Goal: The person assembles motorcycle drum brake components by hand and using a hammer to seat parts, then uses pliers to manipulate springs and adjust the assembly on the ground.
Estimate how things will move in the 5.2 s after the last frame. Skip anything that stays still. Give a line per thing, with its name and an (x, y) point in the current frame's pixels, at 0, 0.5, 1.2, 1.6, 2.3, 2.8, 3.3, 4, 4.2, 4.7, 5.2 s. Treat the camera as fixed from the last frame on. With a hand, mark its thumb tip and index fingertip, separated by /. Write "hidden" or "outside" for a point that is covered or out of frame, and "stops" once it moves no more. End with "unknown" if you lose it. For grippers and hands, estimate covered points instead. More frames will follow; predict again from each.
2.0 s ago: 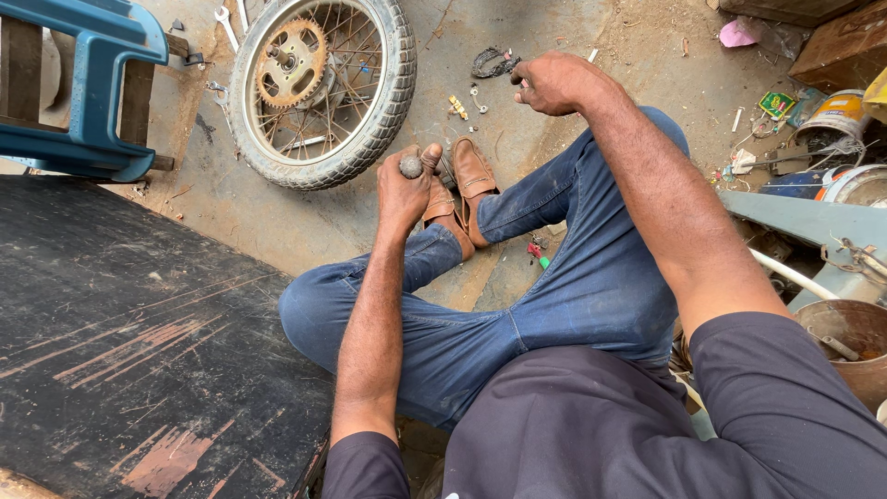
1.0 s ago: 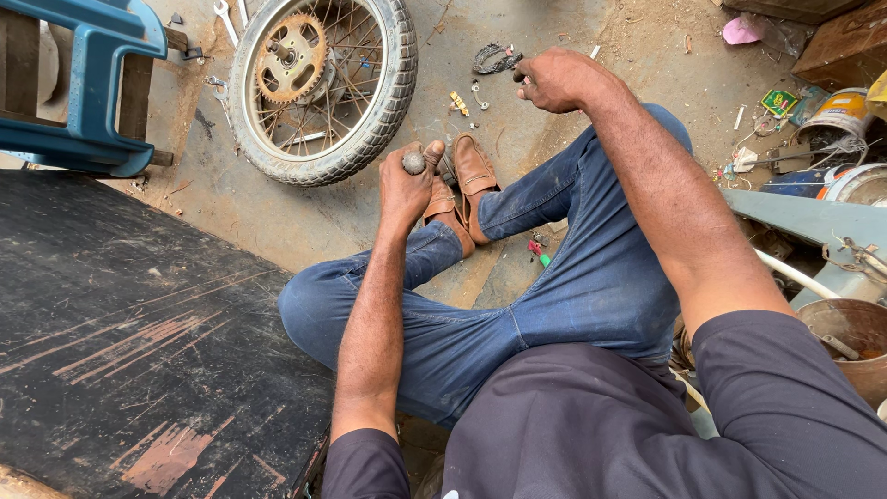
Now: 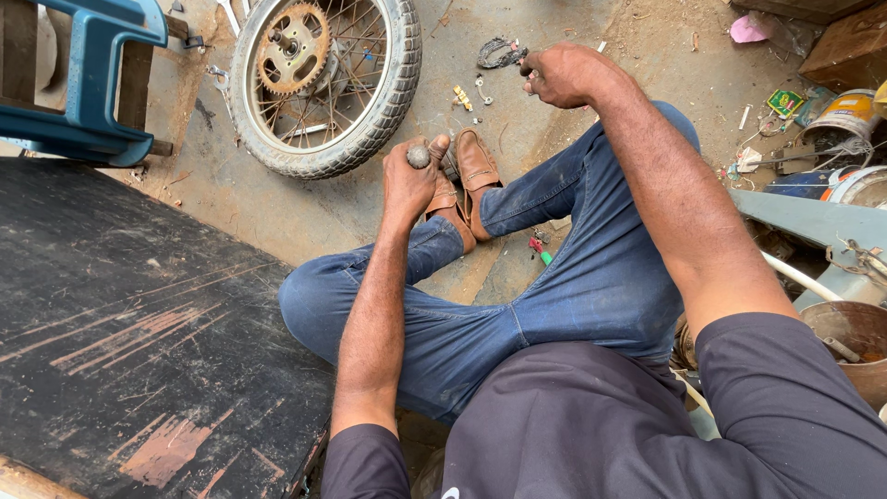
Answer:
steel chisel with rounded head: (417, 157) (414, 158) (412, 158) (418, 155) (429, 155) (436, 150) (442, 155) (438, 158) (439, 161) (437, 163) (430, 161)
left hand: (448, 136)/(428, 167) (440, 138)/(425, 165) (439, 136)/(428, 160) (457, 155)/(433, 175) (447, 165)/(431, 156) (449, 157)/(434, 151) (455, 164)/(438, 157) (455, 159)/(440, 161) stops
right hand: (529, 85)/(530, 68) (529, 87)/(526, 76) (518, 105)/(529, 83) (521, 104)/(532, 82) (520, 107)/(529, 86) (521, 106)/(532, 88) stops

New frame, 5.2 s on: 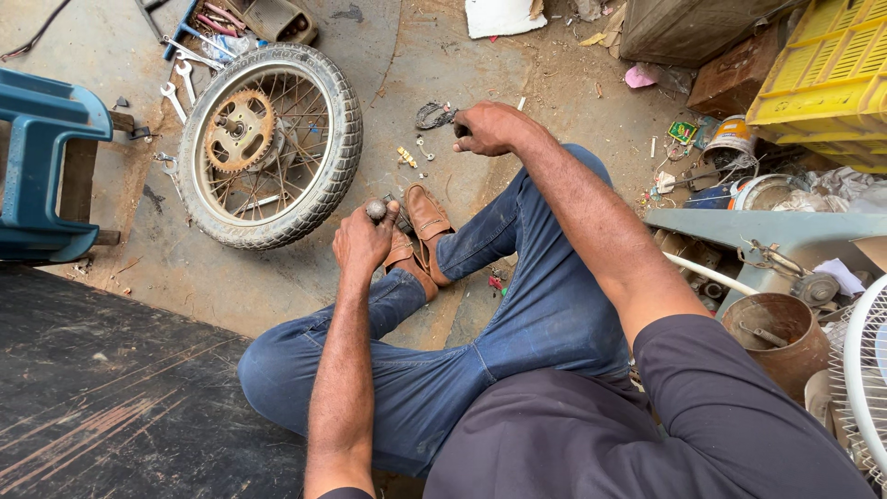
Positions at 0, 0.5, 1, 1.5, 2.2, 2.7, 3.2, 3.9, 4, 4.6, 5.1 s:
steel chisel with rounded head: (376, 211) (379, 217) (382, 221) (387, 225) stops
left hand: (398, 204)/(383, 208) (412, 229)/(381, 222) (390, 229)/(385, 217) (396, 230)/(390, 221) (398, 234)/(392, 221) stops

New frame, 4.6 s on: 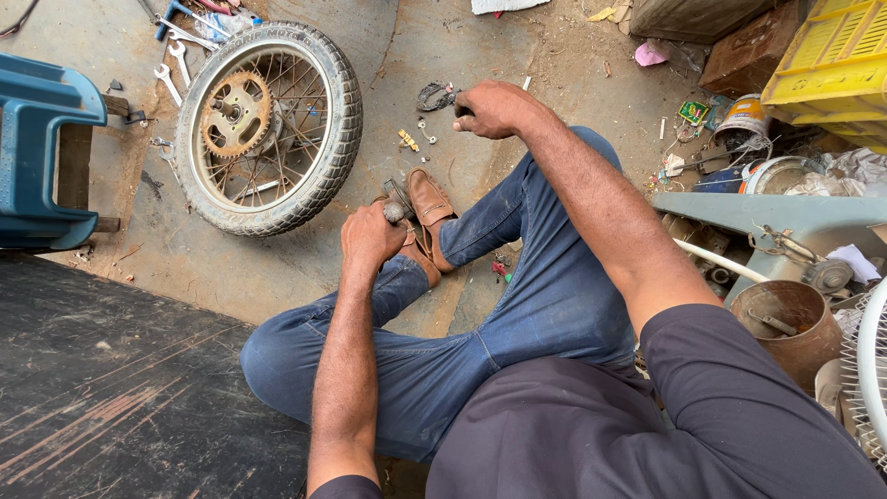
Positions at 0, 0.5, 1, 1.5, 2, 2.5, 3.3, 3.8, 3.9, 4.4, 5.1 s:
steel chisel with rounded head: (394, 212) (394, 213) (394, 214) (396, 215) (398, 213) (393, 222) (347, 231) (344, 234) (345, 237) (356, 216) (390, 200)
hammer with metal pipe handle: hidden hidden hidden hidden (395, 61) (395, 61) (354, 73) (401, 89) (413, 92) (362, 148) (260, 180)
left hand: (398, 225)/(393, 209) (401, 223)/(395, 211) (400, 226)/(397, 209) (402, 229)/(398, 210) (401, 232)/(399, 213) (394, 228)/(389, 216) (364, 230)/(355, 201) (350, 229)/(340, 208) (347, 234)/(338, 208) (376, 209)/(372, 204) (400, 196)/(394, 189)
right hand: (456, 127)/(463, 116) (456, 125)/(465, 116) (457, 126)/(465, 116) (459, 127)/(466, 117) (460, 130)/(467, 117) (461, 99)/(450, 99) (414, 103)/(409, 93) unknown

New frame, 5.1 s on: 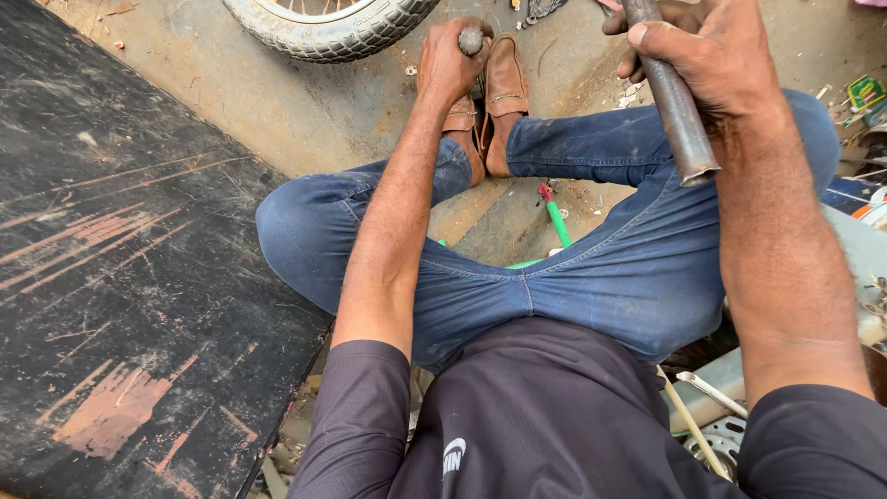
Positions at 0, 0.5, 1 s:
steel chisel with rounded head: (471, 42) (476, 40) (499, 37)
hammer with metal pipe handle: (665, 76) (644, 40) (458, 24)
left hand: (486, 42)/(483, 27) (493, 42)/(490, 28) (509, 38)/(489, 22)
right hand: (637, 39)/(625, 2) (640, 43)/(632, 11) (576, 109)/(574, 38)

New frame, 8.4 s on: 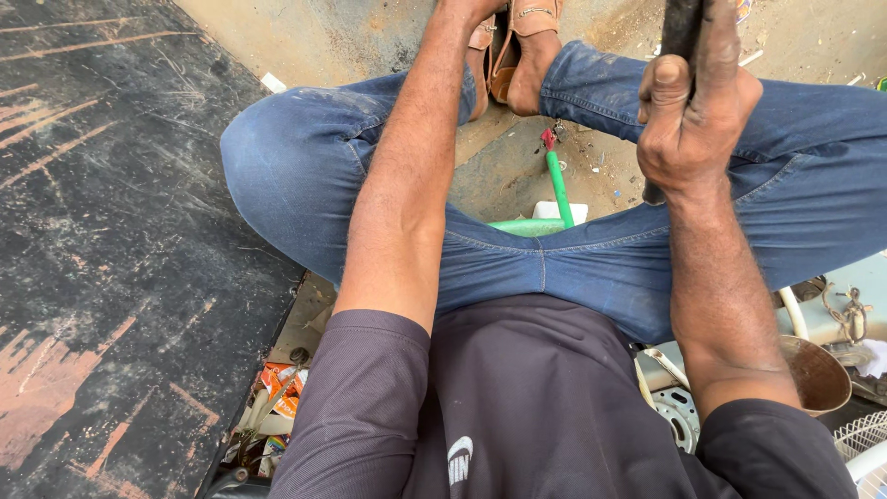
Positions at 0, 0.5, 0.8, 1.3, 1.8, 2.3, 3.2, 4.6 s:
hammer with metal pipe handle: (676, 49) (653, 35) (640, 6) (581, 22) (535, 42) (559, 45) (558, 64) (636, 65)
right hand: (660, 67)/outside (632, 51)/outside (636, 62)/outside (568, 75)/outside (530, 83)/(548, 24) (555, 84)/(579, 11) (546, 71)/(558, 51) (620, 74)/(647, 50)

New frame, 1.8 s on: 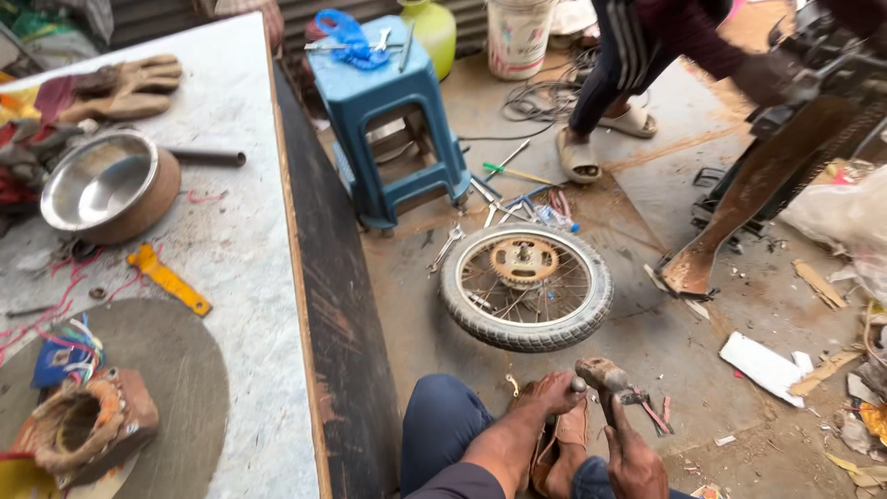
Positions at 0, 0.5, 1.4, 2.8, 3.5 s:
steel chisel with rounded head: (577, 385) (585, 389) hidden (600, 402) (588, 409)
hammer with metal pipe handle: (608, 405) (622, 411) (624, 436) (667, 430) (665, 416)
left hand: (593, 391)/(582, 381) (595, 398)/(585, 389) (600, 402)/(590, 386) (603, 407)/(596, 389) (601, 414)/(589, 398)
right hand: (607, 428)/(614, 396) (622, 431)/(630, 397) (617, 434)/(624, 431) (659, 432)/(671, 424) (662, 408)/(666, 430)

